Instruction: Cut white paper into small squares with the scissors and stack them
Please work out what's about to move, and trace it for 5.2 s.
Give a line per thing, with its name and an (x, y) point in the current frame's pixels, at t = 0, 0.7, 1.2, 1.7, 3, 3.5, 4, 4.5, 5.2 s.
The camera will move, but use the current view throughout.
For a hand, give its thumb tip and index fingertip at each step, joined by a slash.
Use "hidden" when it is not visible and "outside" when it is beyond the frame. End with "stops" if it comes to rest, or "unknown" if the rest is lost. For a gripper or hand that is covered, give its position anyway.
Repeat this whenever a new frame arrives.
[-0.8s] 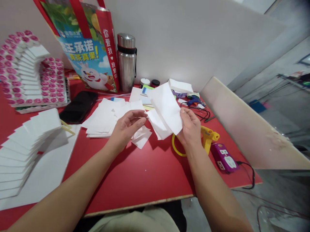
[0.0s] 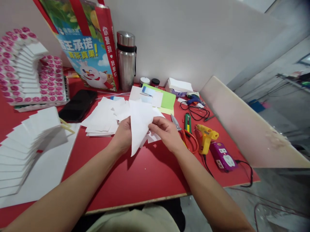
white paper sheet: (141, 124) (157, 130) (160, 124) (161, 122) (157, 123) (158, 124) (161, 132) (158, 132) (154, 125)
left hand: (152, 128)/(149, 122) (147, 125)/(148, 118) (143, 119)/(144, 117) (145, 116)/(144, 117) (137, 120)/(138, 115) (144, 122)/(144, 117) (139, 122)/(141, 120) (131, 122)/(136, 124) (144, 123)/(140, 119)
right hand: (149, 125)/(148, 124) (156, 131)/(153, 115) (164, 115)/(163, 113) (166, 115)/(165, 113) (169, 118)/(167, 114) (168, 123)/(168, 116) (176, 120)/(174, 119) (177, 122)/(173, 124) (167, 122)/(167, 117)

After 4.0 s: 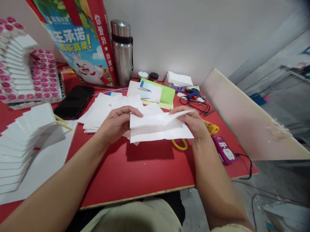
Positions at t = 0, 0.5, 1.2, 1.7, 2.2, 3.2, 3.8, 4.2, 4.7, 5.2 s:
scissors with yellow and red handles: (180, 143) (180, 143) (180, 143) (180, 143) (180, 143) (180, 143) (178, 131) (192, 135) (185, 157) (180, 156)
white paper sheet: (160, 126) (156, 126) (153, 120) (153, 117) (158, 124) (151, 131) (145, 121) (144, 119) (151, 127) (152, 130)
left hand: (136, 117)/(139, 115) (129, 118)/(133, 119) (142, 118)/(138, 114) (140, 117)/(142, 112) (139, 128)/(144, 126) (155, 134)/(148, 141) (150, 126)/(147, 131) (147, 123)/(146, 127) (154, 128)/(155, 132) (156, 134)/(156, 139)
right hand: (175, 114)/(173, 113) (176, 116)/(172, 118) (166, 116)/(166, 111) (168, 119)/(166, 114) (177, 117)/(177, 119) (159, 119)/(161, 114) (180, 133)/(182, 130) (184, 137)/(184, 129) (185, 178)/(170, 150) (175, 174)/(163, 147)

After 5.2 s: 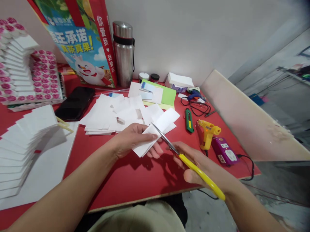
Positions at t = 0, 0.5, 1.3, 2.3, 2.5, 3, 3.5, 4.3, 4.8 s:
scissors with yellow and red handles: (185, 159) (182, 157) (186, 145) (182, 145) stops
white paper sheet: (155, 132) (156, 132) (139, 127) (144, 118) (142, 113) hidden hidden hidden hidden
white paper sheet: (170, 128) (170, 128) (170, 128) (156, 119) (156, 118) (163, 99) (139, 112) (179, 110) (146, 109)
left hand: (160, 136)/(159, 142) (160, 136)/(160, 142) (147, 117)/(149, 115) (144, 128)/(148, 117) (141, 124)/(140, 107) (154, 124)/(146, 107) (142, 112)/(143, 111) (134, 106)/(140, 107) (137, 109)/(138, 106)
right hand: (181, 177)/(167, 149) (177, 171)/(166, 150) (175, 145)/(177, 141) (159, 121)/(166, 117) (161, 122)/(163, 118) (171, 110)/(172, 106) (154, 118)/(157, 105) (187, 99)/(180, 99) (179, 100)/(159, 106)

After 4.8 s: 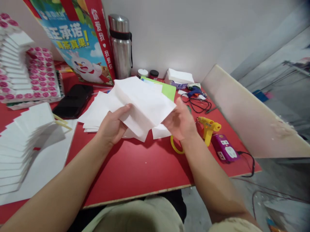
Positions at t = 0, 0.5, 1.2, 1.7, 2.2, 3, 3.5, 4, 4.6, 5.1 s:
scissors with yellow and red handles: (177, 142) (177, 142) (177, 142) (177, 142) (177, 142) (177, 142) (177, 142) (177, 142) (177, 142) (179, 132)
white paper sheet: (143, 105) (147, 118) (153, 124) (156, 127) (150, 118) (152, 114) (158, 119) (156, 124) (147, 129) (143, 123)
left hand: (134, 105)/(136, 103) (141, 117)/(141, 111) (136, 115)/(138, 112) (136, 115)/(134, 124) (141, 119)/(138, 107) (142, 117)/(142, 113) (138, 122)/(141, 119) (146, 134)/(150, 117) (153, 134)/(152, 138) (149, 127)/(149, 131)
right hand: (177, 95)/(157, 102) (160, 116)/(158, 112) (169, 112)/(168, 109) (173, 114)/(171, 115) (167, 119)/(165, 102) (169, 115)/(166, 112) (180, 114)/(179, 114) (166, 117)/(174, 112) (174, 111)/(178, 111) (183, 143)/(185, 133)

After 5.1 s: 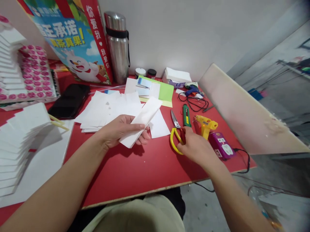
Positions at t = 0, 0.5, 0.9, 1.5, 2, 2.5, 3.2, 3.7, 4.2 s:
scissors with yellow and red handles: (177, 131) (199, 149) (179, 153) (175, 150) (174, 148) (181, 138) (177, 139) stops
white paper sheet: (141, 122) (143, 117) (150, 126) (150, 128) (149, 128) (137, 127) (133, 113) hidden hidden
white paper sheet: (159, 125) (159, 125) (159, 125) (159, 125) (159, 125) (159, 125) (155, 118) (162, 100) (147, 111)
left hand: (148, 126)/(148, 130) (150, 122)/(150, 124) (157, 132)/(156, 135) (157, 133)/(158, 135) (157, 133)/(157, 135) (148, 118)/(150, 117) (133, 106)/(129, 86) (140, 105)/(144, 104) (142, 112)/(137, 114)
right hand: (182, 142)/(183, 132) (189, 165)/(184, 138) (169, 170)/(165, 144) (166, 164)/(164, 144) (165, 159)/(164, 144) (169, 138)/(174, 134) (157, 121)/(165, 118) (161, 107)/(164, 106) (159, 107)/(156, 103)

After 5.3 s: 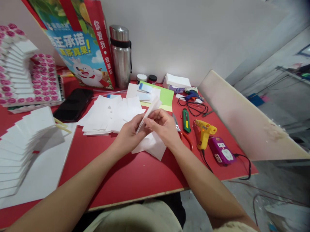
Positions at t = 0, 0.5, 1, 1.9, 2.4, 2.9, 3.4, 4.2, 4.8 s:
white paper sheet: (149, 113) (145, 113) (146, 114) (146, 109) (148, 119) (148, 122) (147, 117) (157, 128) (148, 134)
left hand: (152, 127)/(152, 118) (137, 112)/(137, 115) (129, 114)/(125, 98) (131, 112)/(133, 105) (132, 111)/(135, 111) (131, 110)/(134, 108) (140, 118)/(132, 102) (130, 128)/(137, 133) (149, 141)/(149, 146)
right hand: (143, 120)/(151, 119) (154, 115)/(156, 112) (162, 110)/(165, 109) (161, 115)/(161, 108) (166, 113)/(164, 111) (166, 110)/(162, 107) (158, 118)/(163, 100) (179, 118)/(175, 121) (168, 116)/(171, 114)

